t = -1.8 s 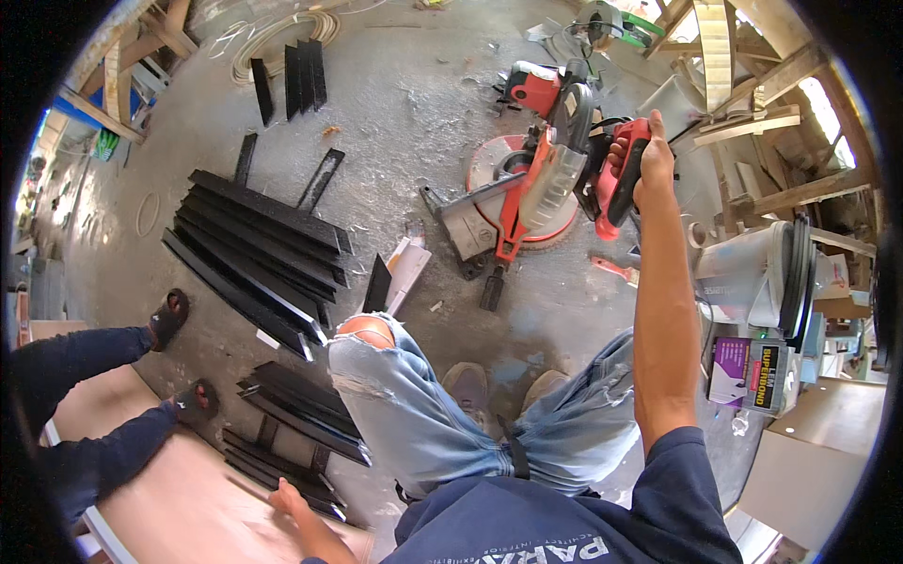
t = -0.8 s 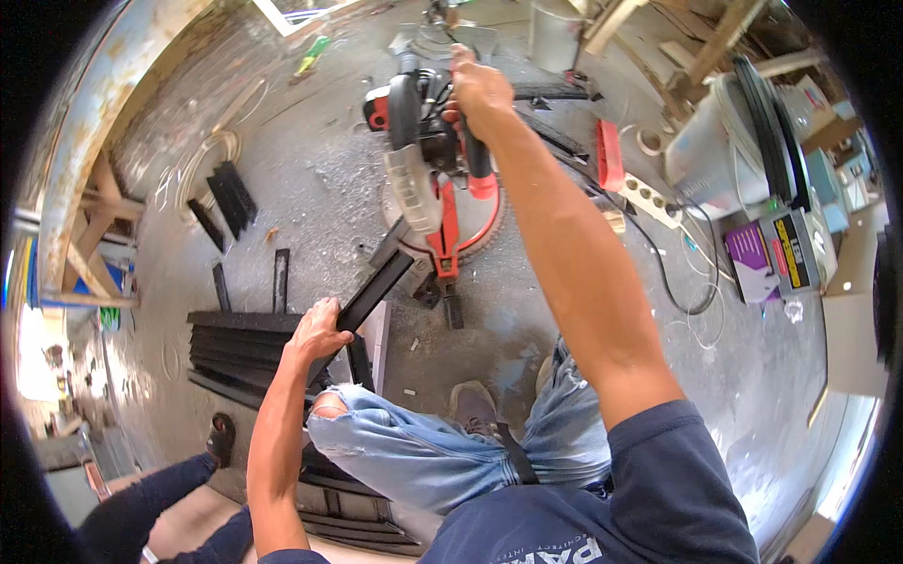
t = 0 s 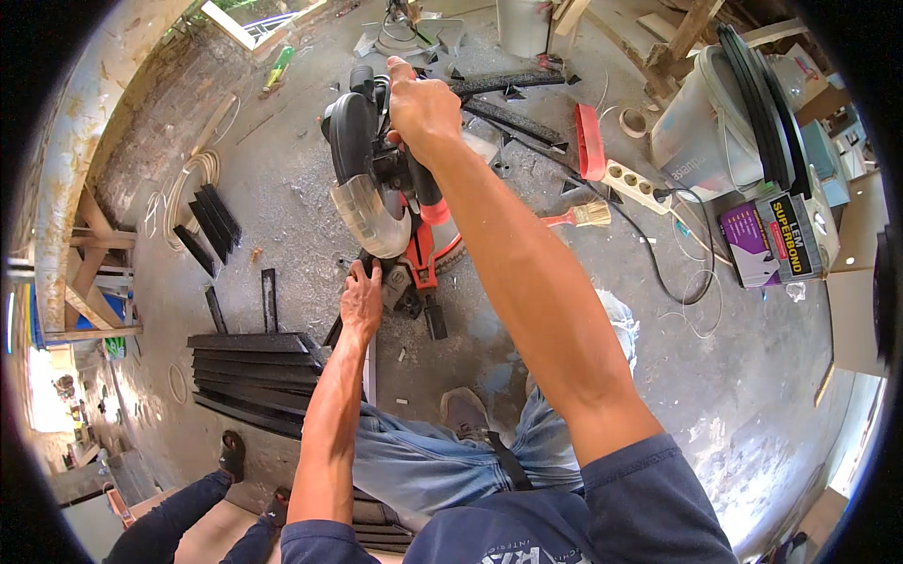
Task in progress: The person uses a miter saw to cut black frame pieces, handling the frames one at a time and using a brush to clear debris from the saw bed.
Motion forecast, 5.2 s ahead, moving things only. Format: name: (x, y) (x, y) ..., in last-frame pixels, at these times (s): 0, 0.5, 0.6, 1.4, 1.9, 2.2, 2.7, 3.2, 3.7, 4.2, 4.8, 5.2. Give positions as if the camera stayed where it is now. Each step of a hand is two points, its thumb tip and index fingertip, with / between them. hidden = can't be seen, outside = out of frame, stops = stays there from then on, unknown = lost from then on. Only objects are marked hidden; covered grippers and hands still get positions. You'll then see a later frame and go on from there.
black frame piece: (350, 299) (349, 292) (349, 295) (360, 301) (366, 279) (365, 281) (361, 307) (355, 308) (353, 320) (376, 308) (381, 320) (383, 326)
red and black miter saw: (367, 152) (364, 152) (365, 152) (393, 157) (375, 157) (371, 160) (378, 174) (358, 161) (358, 158) (396, 142) (403, 173) (408, 174)
left hand: (368, 294)/(374, 260) (383, 284)/(374, 252) (381, 285)/(372, 253) (382, 269)/(380, 259) (396, 256)/(368, 250) (399, 251)/(383, 244) (380, 235)/(383, 227) (366, 243)/(369, 237) (377, 257)/(368, 253) (416, 245)/(394, 247) (414, 260)/(409, 255) (415, 261)/(415, 253)
right hand: (399, 67)/(400, 111) (394, 66)/(402, 114) (393, 65)/(401, 114) (414, 79)/(409, 102) (412, 72)/(409, 111) (420, 70)/(421, 118) (402, 84)/(406, 92) (365, 111)/(372, 80) (377, 89)/(388, 79) (473, 95)/(452, 125) (438, 128)/(427, 152) (450, 133)/(439, 156)

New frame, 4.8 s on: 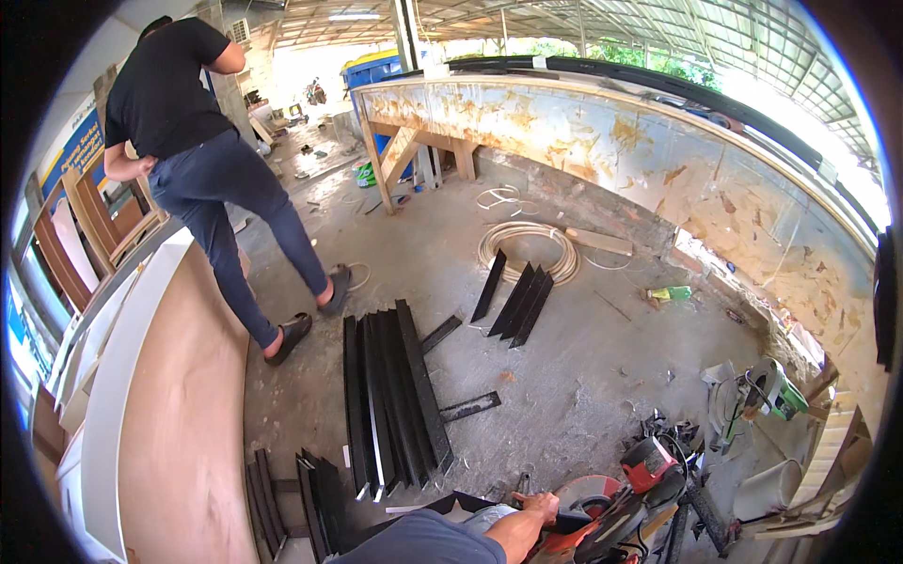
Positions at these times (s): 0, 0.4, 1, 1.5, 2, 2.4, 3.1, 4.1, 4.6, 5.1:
black frame piece: (487, 505) (482, 508) (501, 514) (516, 519) (527, 519) (535, 515) (536, 517) (509, 511) (517, 512) (532, 507)
red and black miter saw: (621, 519) (620, 521) (597, 534) (609, 546) (596, 544) (591, 544) (598, 544) (622, 522) stops
left hand: (547, 521)/(549, 512) (546, 522)/(552, 516) (539, 526)/(540, 516) (538, 528)/(534, 516) (530, 526)/(526, 513) (527, 517)/(525, 510) (529, 523)/(525, 510) (544, 525)/(546, 512) (539, 525)/(539, 511) (539, 520)/(536, 503)
right hand: (659, 534)/(639, 527) (656, 543)/(638, 535) outside outside outside outside outside outside outside outside

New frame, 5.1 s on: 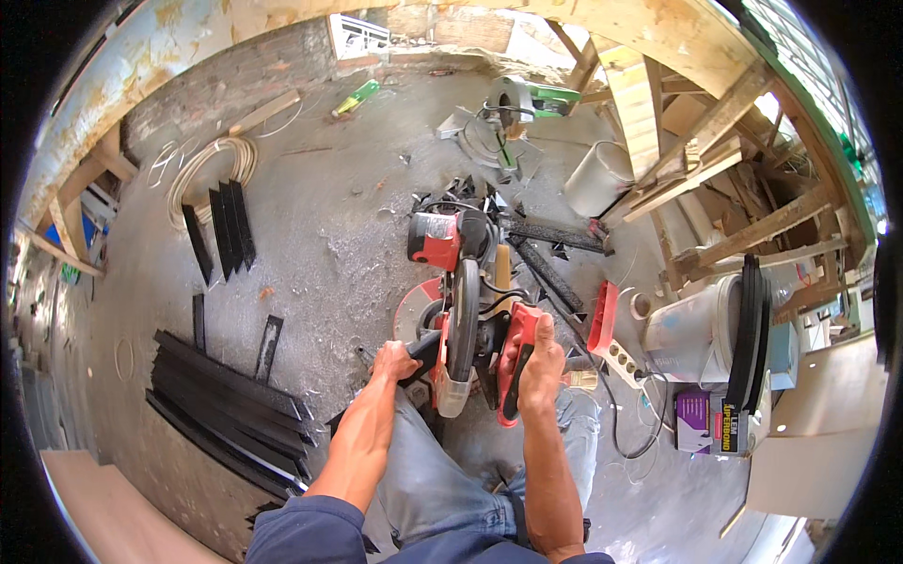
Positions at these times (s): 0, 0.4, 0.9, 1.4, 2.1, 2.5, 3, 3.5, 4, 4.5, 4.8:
black frame piece: (402, 361) (404, 355) (408, 358) (411, 362) (409, 359) (408, 359) (405, 353) (385, 367) (376, 359) stops
left hand: (419, 364)/(402, 354) (422, 361)/(399, 351) (421, 360)/(407, 349) (425, 360)/(411, 350) (412, 360)/(406, 353) (419, 362)/(407, 353) (413, 360)/(401, 350) (403, 351)/(395, 346) (400, 349)/(394, 343) (398, 343)/(392, 340) (408, 349)/(400, 342)
right hand: (552, 316)/(517, 341) (546, 326)/(513, 345) (551, 337)/(517, 350) (553, 352)/(518, 360) (545, 360)/(510, 367) (544, 360)/(511, 370) (533, 364)/(503, 372) (518, 359)/(495, 370) (507, 354)/(491, 366) stops

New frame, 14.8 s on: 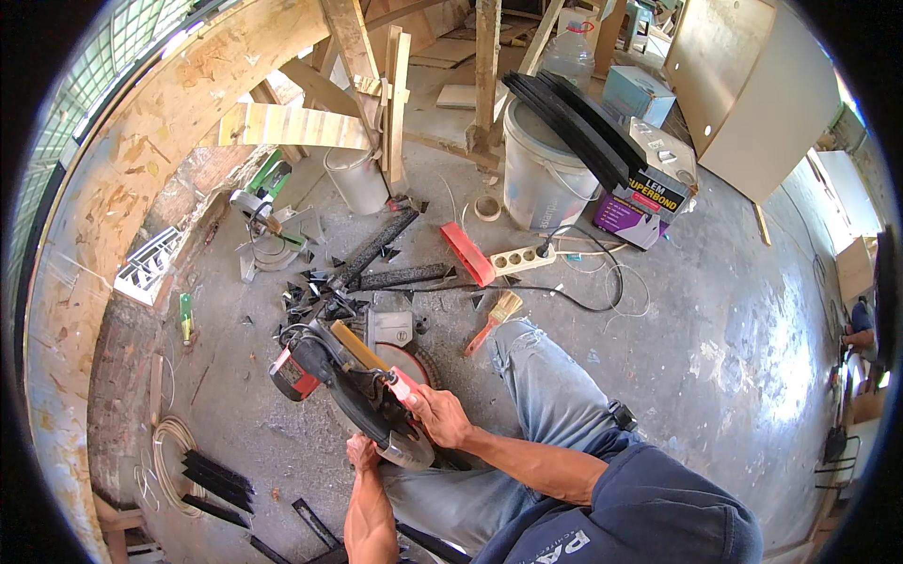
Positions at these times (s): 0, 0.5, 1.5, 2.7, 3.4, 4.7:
red and black miter saw: (350, 396) (351, 395) (352, 397) (355, 395) (350, 392) (305, 362)
left hand: (383, 432)/(370, 428) (382, 432)/(369, 428) (380, 434)/(368, 429) (379, 432)/(368, 434) (376, 431)/(365, 436) (382, 439)/(358, 455)
right hand: (411, 396)/(418, 405) (413, 396)/(418, 404) (417, 400)/(411, 392) (425, 402)/(425, 410) (415, 400)/(409, 388) (288, 302)/(286, 298)

